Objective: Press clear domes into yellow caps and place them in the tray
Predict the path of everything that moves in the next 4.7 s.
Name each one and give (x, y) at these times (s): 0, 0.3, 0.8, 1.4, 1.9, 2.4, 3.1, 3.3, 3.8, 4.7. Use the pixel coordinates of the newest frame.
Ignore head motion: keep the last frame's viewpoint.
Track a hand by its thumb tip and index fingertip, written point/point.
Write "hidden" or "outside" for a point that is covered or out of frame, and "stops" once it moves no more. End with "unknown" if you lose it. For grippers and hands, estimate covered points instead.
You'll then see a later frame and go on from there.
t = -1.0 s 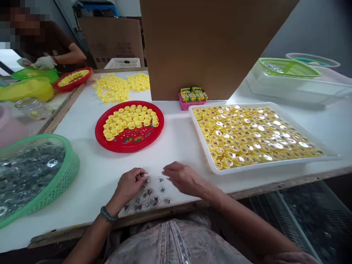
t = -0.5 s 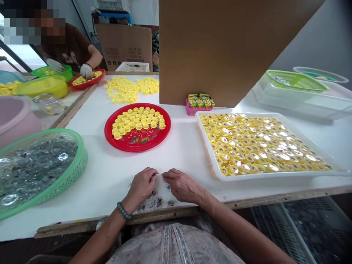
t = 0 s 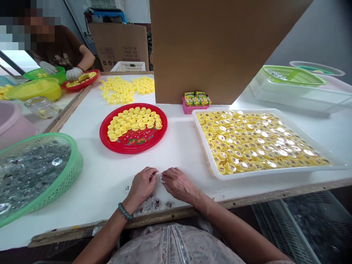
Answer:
clear printed dome: (164, 172) (164, 169) (171, 163) (164, 164) (163, 163) (162, 162) (162, 162) (162, 162) (168, 161) (166, 161)
left hand: (154, 176)/(159, 174) (161, 170)/(163, 167) (169, 164)/(169, 158) (165, 163)/(163, 161) (164, 162)/(164, 163) (163, 162)/(164, 162) (163, 159)/(160, 162) (164, 159)/(163, 161) (166, 164)/(166, 161) (166, 163)/(167, 163)
right hand: (165, 184)/(164, 183) (167, 171)/(164, 172) (173, 163)/(170, 168) (166, 170)/(164, 160) (165, 167)/(162, 159) (165, 168)/(163, 159) (164, 168)/(163, 159) (164, 166)/(163, 158) (169, 166)/(168, 157) (168, 167)/(164, 158)

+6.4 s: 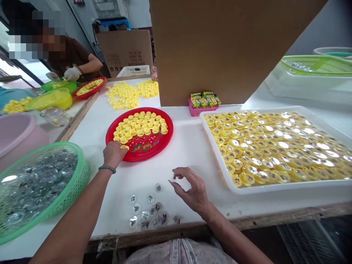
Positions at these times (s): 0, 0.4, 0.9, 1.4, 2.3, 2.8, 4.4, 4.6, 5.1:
clear printed dome: (176, 177) (175, 177) (177, 174) (169, 172) (164, 170) (167, 170) (246, 127) hidden hidden
yellow plastic cap: (124, 147) (125, 150) (164, 170) (163, 172) (163, 172) (166, 171) (248, 129) hidden hidden
clear printed dome: (180, 189) (180, 189) (180, 189) (180, 189) (180, 189) (180, 189) (180, 189) (180, 189) (176, 183)
left hand: (125, 148)/(121, 146) (128, 150)/(124, 148) (167, 170)/(167, 165) (165, 174)/(165, 169) (162, 170)/(164, 168) (168, 170)/(163, 170) (170, 169)/(165, 167) (170, 169)/(167, 168) (168, 172)/(167, 171)
right hand: (175, 181)/(173, 173) (176, 182)/(173, 173) (176, 178)/(173, 170) (169, 174)/(165, 170) (168, 171)/(166, 173) (169, 173)/(164, 171) (249, 132)/(245, 122) (232, 142)/(225, 133) (182, 189)/(177, 189)

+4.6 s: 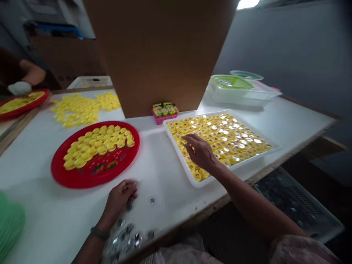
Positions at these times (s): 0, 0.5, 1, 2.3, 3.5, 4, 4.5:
clear printed dome: (152, 200) (147, 196) (141, 191) (149, 172) (146, 175) (146, 177) (141, 180)
left hand: (137, 185)/(135, 184) (135, 188)/(136, 187) (135, 193)/(136, 189) (131, 163)/(134, 161) (129, 186)/(142, 176) (134, 187)/(136, 181) (131, 184)/(137, 180)
right hand: (185, 146)/(180, 139) (152, 201)/(147, 204) (141, 193)/(140, 194) (145, 174)/(143, 168) (143, 181)/(140, 173) (142, 183)/(139, 176) (141, 182)/(136, 180)

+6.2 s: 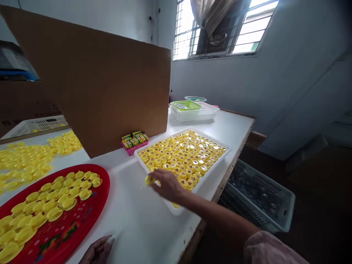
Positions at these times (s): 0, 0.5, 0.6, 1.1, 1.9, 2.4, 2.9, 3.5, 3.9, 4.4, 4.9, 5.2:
clear printed dome: (150, 179) (173, 149) (172, 150) hidden hidden hidden hidden hidden hidden hidden hidden hidden
yellow plastic cap: (149, 180) (173, 150) (172, 150) hidden hidden hidden hidden hidden hidden hidden hidden hidden
clear printed dome: hidden hidden hidden hidden hidden (107, 249) (103, 245) (99, 244) (97, 257) (103, 250) (101, 253) (105, 245)
yellow plastic cap: hidden hidden hidden hidden hidden hidden hidden hidden hidden outside outside (78, 256)
right hand: (152, 184)/(149, 177) (173, 152)/(170, 149) (173, 153)/(170, 148) (158, 181)/(149, 178) outside (111, 252)/(107, 244) (104, 247)/(107, 225) (102, 244)/(104, 232) (103, 259)/(92, 253) (102, 256)/(96, 249) (99, 260)/(94, 251) (101, 254)/(96, 242)

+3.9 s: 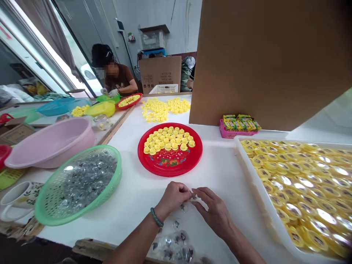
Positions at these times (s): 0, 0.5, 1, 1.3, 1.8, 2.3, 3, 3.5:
clear printed dome: (194, 196) (198, 196) (198, 196) (206, 196) (207, 193) (199, 193) stops
yellow plastic cap: hidden (147, 149) (146, 149) (182, 183) (195, 190) (195, 192) (195, 193) (198, 194)
left hand: (194, 193)/(192, 197) (148, 152)/(148, 146) (148, 152)/(148, 148) (184, 182)/(183, 179) (196, 193)/(193, 192) (189, 190)/(196, 187) (196, 194)/(195, 193) (196, 191)/(196, 190)
right hand: (197, 200)/(192, 190) (197, 198)/(193, 190) (196, 199)/(194, 190) (202, 199)/(201, 188) (204, 197)/(203, 188) (199, 198)/(196, 191) (200, 197)/(195, 196) (198, 201)/(197, 188)

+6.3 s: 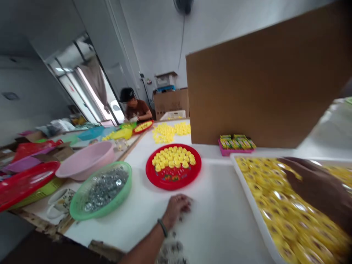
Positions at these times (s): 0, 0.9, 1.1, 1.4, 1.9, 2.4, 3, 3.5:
clear printed dome: hidden (185, 209) (188, 210) (187, 210) (186, 210) (188, 214) (189, 209) (192, 203)
left hand: (190, 201)/(191, 203) (185, 210)/(186, 208) (186, 208)/(186, 208) (186, 209)/(185, 206) (185, 209)/(183, 203) (188, 213)/(187, 202) (186, 198)/(186, 194) (162, 169)/(159, 166)
right hand: (272, 160)/(267, 153) (187, 215)/(186, 207) (188, 211)/(189, 199) (188, 215)/(183, 203) (187, 215)/(184, 205) (187, 219)/(183, 211) (191, 212)/(187, 202) (191, 206)/(188, 194)

